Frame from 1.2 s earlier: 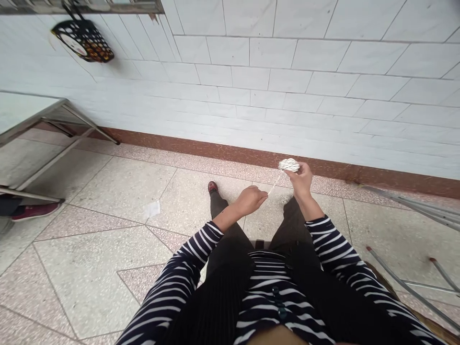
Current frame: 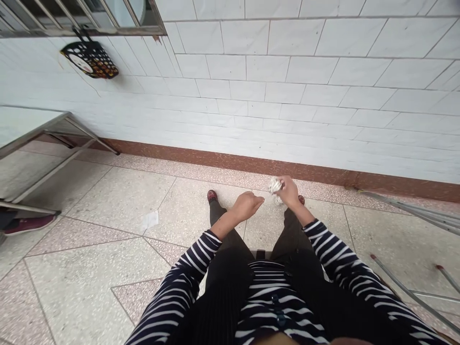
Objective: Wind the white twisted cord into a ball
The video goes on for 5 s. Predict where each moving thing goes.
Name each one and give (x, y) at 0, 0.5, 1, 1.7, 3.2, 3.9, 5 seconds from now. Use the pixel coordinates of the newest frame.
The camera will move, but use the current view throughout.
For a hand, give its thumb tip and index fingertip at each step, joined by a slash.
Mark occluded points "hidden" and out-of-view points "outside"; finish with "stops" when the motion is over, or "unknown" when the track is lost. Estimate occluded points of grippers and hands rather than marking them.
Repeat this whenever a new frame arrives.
ball of white twisted cord: (275, 186) (273, 197) (265, 216) (273, 197) (272, 198) (263, 210) (264, 205)
left hand: (262, 202)/(260, 207) (261, 205)/(261, 212) (259, 211)/(257, 215) (263, 204)/(265, 208) (259, 199)/(260, 204) stops
right hand: (273, 192)/(276, 182) (273, 203)/(273, 194) (268, 222)/(265, 212) (272, 203)/(273, 189) (272, 202)/(273, 194) (265, 217)/(263, 206) (262, 215)/(263, 203)

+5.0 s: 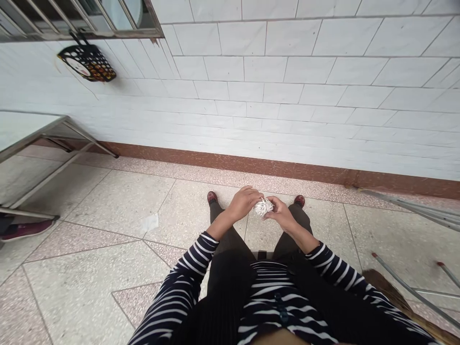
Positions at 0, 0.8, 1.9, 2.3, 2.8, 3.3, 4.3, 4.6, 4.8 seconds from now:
ball of white twisted cord: (264, 206) (268, 201) (273, 191) (262, 208) (272, 184) (273, 172) (333, 141) (292, 162) (269, 178)
left hand: (261, 200)/(263, 201) (255, 201)/(258, 205) (259, 207)/(262, 207) (256, 201)/(262, 200) (262, 206)/(265, 212) (254, 187)/(257, 191) (212, 129)/(215, 128) (239, 165)/(242, 165) (260, 178)/(264, 174)
right hand: (263, 216)/(264, 203) (266, 211)/(265, 192) (274, 196)/(271, 185) (264, 217)/(261, 203) (268, 192)/(274, 182) (271, 180)/(279, 166) (317, 158)/(326, 129) (284, 175)/(292, 157) (269, 184)/(272, 175)

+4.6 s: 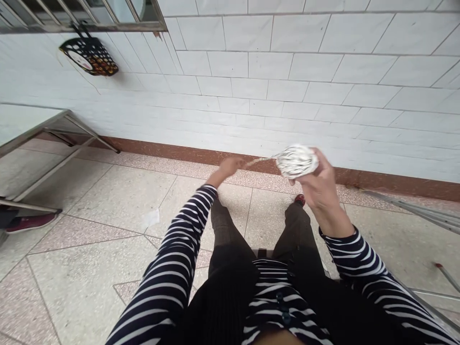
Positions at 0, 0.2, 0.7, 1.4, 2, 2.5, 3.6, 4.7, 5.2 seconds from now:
ball of white twisted cord: (296, 162) (272, 177) (272, 184) (261, 223) (279, 184) (263, 218) (264, 198) (269, 212) (283, 184)
left hand: (241, 163)/(245, 163) (262, 177)/(267, 173) (271, 200)/(271, 206) (256, 212)/(256, 216) (264, 217)/(262, 225) (258, 207)/(260, 210) (271, 206)/(272, 197) (260, 210)/(259, 215) (253, 203)/(257, 204)
right hand: (289, 175)/(297, 156) (272, 183)/(276, 174) (270, 189)/(275, 183) (265, 231)/(261, 220) (276, 192)/(280, 182) (267, 226)/(262, 216) (267, 209)/(268, 193) (272, 224)/(266, 201) (283, 189)/(283, 182)

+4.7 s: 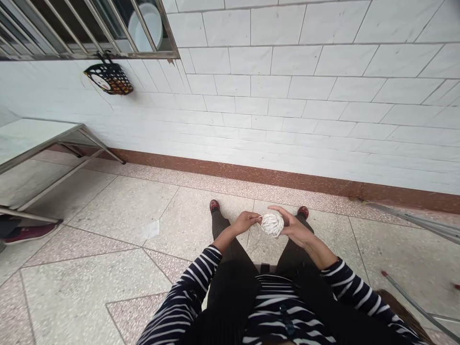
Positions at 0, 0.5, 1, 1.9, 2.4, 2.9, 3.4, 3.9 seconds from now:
ball of white twisted cord: (272, 223) (284, 194) (263, 207) (285, 194) (270, 190) (263, 225) (278, 201) (265, 234)
left hand: (262, 221)/(262, 227) (255, 214)/(259, 216) (266, 211)/(268, 205) (250, 217)/(250, 223) (269, 214)/(269, 220) (258, 219)/(258, 223) (265, 220)/(264, 229) (259, 220)/(261, 223)
right hand: (275, 236)/(268, 212) (285, 200)/(285, 193) (265, 215)/(261, 199) (283, 201)/(283, 188) (270, 196)/(269, 184) (265, 233)/(260, 222) (276, 204)/(279, 196) (271, 240)/(264, 229)

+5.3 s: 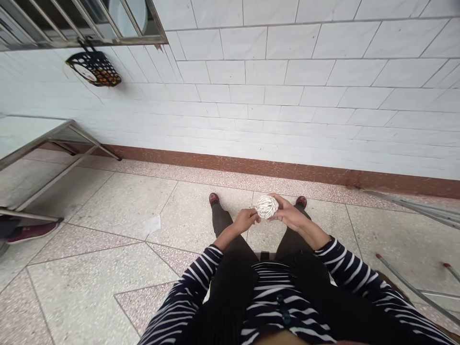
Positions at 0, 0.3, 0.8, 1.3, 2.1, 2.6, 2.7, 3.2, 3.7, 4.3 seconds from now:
ball of white twisted cord: (266, 206) (281, 182) (266, 216) (274, 203) (283, 181) (286, 179) (284, 178) (295, 162) (322, 145) (361, 124)
left hand: (260, 215)/(260, 222) (262, 223)/(260, 231) (254, 200)/(256, 206) (263, 212)/(264, 215) (254, 204)/(256, 212) (243, 188)/(246, 192) (247, 190)/(250, 192) (263, 210)/(261, 217) (242, 202)/(240, 210) unknown
right hand: (269, 217)/(264, 198) (279, 190)/(278, 176) (270, 223)/(263, 210) (274, 211)/(273, 197) (282, 186)/(283, 179) (287, 186)/(285, 171) (286, 185)/(285, 170) (294, 169)/(296, 157) (319, 152)/(325, 145) (350, 134)/(361, 128)

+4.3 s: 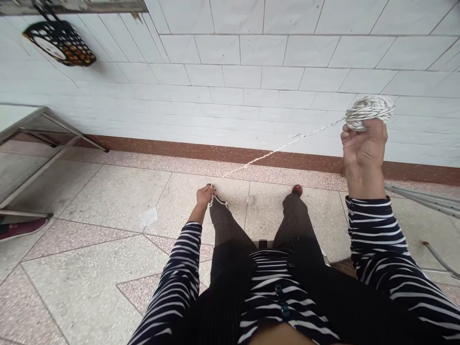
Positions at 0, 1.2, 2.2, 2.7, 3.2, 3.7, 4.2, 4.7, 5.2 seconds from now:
ball of white twisted cord: (369, 111) (313, 123) (287, 142) (296, 132) (265, 165) (281, 150) (266, 198) (274, 190) (274, 174)
right hand: (356, 122)/(368, 115) (306, 135)/(312, 121) (285, 149)/(285, 142) (295, 141)/(294, 132) (266, 171)/(263, 161) (281, 154)/(283, 149) (271, 204)/(264, 195) (276, 197)/(271, 182) (277, 183)/(274, 166)

